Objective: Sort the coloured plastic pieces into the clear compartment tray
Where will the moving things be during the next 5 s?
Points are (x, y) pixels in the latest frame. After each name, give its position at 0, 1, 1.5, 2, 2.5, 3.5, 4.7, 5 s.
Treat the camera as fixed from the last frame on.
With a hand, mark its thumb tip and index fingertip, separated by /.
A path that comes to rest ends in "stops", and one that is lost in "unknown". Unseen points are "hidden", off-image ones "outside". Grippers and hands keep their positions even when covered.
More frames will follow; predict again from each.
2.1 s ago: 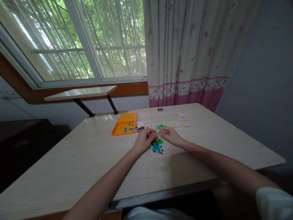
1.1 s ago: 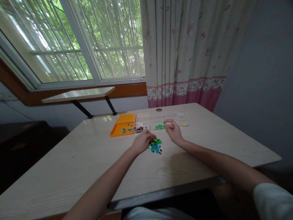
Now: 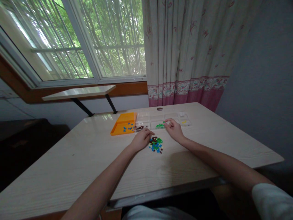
small blue plastic piece: hidden hidden (156, 137) (157, 137) (157, 135) (148, 125) (128, 126) hidden
left hand: (149, 135)/(154, 135) (149, 138)/(151, 140) (155, 136)/(156, 138) (156, 137)/(156, 137) (155, 135)/(156, 135) (146, 127)/(146, 127) (128, 125)/(126, 126) (143, 130)/(144, 131)
right hand: (165, 124)/(164, 123) (160, 136)/(159, 130) (159, 140)/(156, 137) (159, 138)/(157, 137) (159, 135)/(158, 135) (161, 140)/(161, 139) (162, 136)/(161, 137) (161, 135)/(160, 134)

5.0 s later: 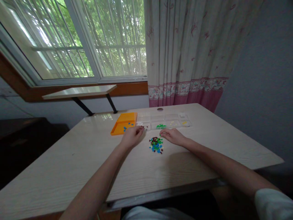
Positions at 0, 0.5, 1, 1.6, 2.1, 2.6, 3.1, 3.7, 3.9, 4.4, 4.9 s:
small green plastic piece: hidden hidden hidden (158, 136) (159, 137) (171, 121) (171, 122) (170, 123) (166, 124) hidden hidden
left hand: (143, 131)/(144, 131) (158, 137)/(158, 139) (157, 138)/(157, 138) (156, 137)/(157, 137) (158, 139)/(157, 138) (151, 150)/(150, 146) (148, 148)/(150, 145) (147, 145)/(148, 146) (147, 144)/(148, 145) (149, 141)/(150, 144) (155, 138)/(156, 139)
right hand: (162, 135)/(160, 135) (160, 136)/(158, 135) (160, 137)/(157, 136) (159, 137)/(159, 135) (160, 138)/(159, 136) (172, 123)/(171, 120) (172, 123)/(171, 121) (171, 124)/(170, 122) (167, 125)/(166, 124) (163, 134)/(162, 133) (158, 139)/(157, 137)

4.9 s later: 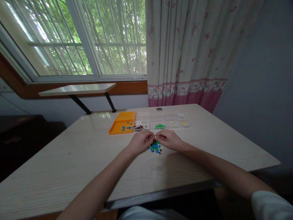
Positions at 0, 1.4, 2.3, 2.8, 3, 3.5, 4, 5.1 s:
small cream plastic piece: (155, 136) (166, 124) (169, 121) (169, 123) hidden hidden hidden hidden
small cream plastic piece: hidden (150, 146) (151, 143) (153, 138) (155, 138) (155, 138) (155, 137) (159, 129)
left hand: (154, 138)/(154, 139) (148, 148)/(148, 147) (148, 145)/(149, 144) (152, 140)/(152, 139) (153, 140)/(153, 139) (155, 140)/(156, 138) (155, 138)/(157, 136) (155, 141)/(151, 144)
right hand: (157, 139)/(156, 137) (168, 126)/(167, 124) (171, 123)/(169, 120) (169, 124)/(168, 123) (157, 136)/(156, 139) (155, 138)/(156, 140) (156, 137)/(157, 139) (162, 131)/(161, 129)

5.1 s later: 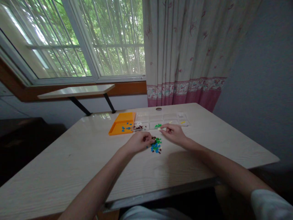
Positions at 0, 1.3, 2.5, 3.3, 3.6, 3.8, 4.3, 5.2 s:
small cream plastic piece: (159, 129) (172, 121) hidden hidden hidden hidden hidden hidden
small blue plastic piece: hidden hidden (156, 137) (147, 125) (147, 125) (144, 125) (130, 125) hidden
left hand: (155, 141)/(151, 143) (149, 143)/(149, 146) (155, 138)/(155, 137) (145, 128)/(145, 125) (145, 128)/(145, 125) (143, 127)/(142, 126) (131, 125)/(130, 123) (156, 139)/(156, 140)
right hand: (161, 131)/(160, 129) (175, 122)/(174, 121) (158, 138)/(157, 136) (162, 143)/(158, 141) (162, 143)/(158, 140) (161, 143)/(159, 140) (160, 142)/(160, 141) (159, 139)/(157, 138)

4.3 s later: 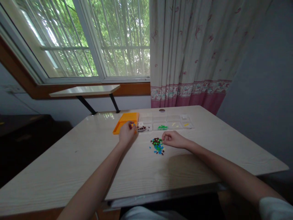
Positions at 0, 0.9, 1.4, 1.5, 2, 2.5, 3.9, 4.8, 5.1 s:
small green plastic piece: hidden hidden (159, 137) (159, 137) (163, 130) (171, 122) hidden hidden hidden
small brown plastic piece: hidden hidden hidden hidden hidden hidden (156, 140) (159, 137) (156, 132)
left hand: (135, 125)/(134, 123) (160, 140)/(159, 141) (158, 139)/(158, 138) (158, 139)/(158, 138) (154, 138)/(157, 138) (153, 142)/(157, 140) (154, 141)/(156, 140) (157, 139)/(158, 139) (153, 135)/(154, 133)
right hand: (163, 143)/(163, 142) (162, 140)/(160, 139) (161, 139)/(160, 136) (161, 139)/(160, 136) (165, 133)/(163, 131) (172, 125)/(171, 122) (163, 135)/(162, 136) (160, 138)/(160, 140) (161, 136)/(160, 137)

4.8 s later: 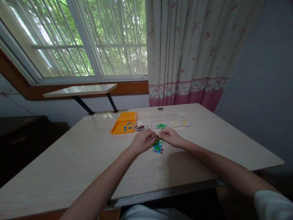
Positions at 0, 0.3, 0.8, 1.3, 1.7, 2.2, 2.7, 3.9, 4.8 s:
small brown plastic piece: (157, 136) (154, 131) (147, 124) (145, 122) (135, 123) (136, 124) hidden hidden hidden
small green plastic piece: hidden hidden hidden hidden hidden hidden hidden (158, 136) (168, 124)
left hand: (155, 138)/(156, 138) (151, 134)/(153, 132) (146, 127)/(146, 125) (143, 126)/(143, 123) (135, 124)/(133, 124) (135, 125)/(134, 124) (152, 135)/(152, 135) (156, 138)/(157, 138) (150, 138)/(154, 138)
right hand: (158, 136)/(158, 139) (160, 134)/(159, 136) (163, 139)/(161, 139) (164, 140)/(163, 140) (164, 139)/(163, 140) (166, 139)/(164, 140) (163, 136)/(162, 136) (160, 137)/(159, 136) (169, 125)/(168, 124)

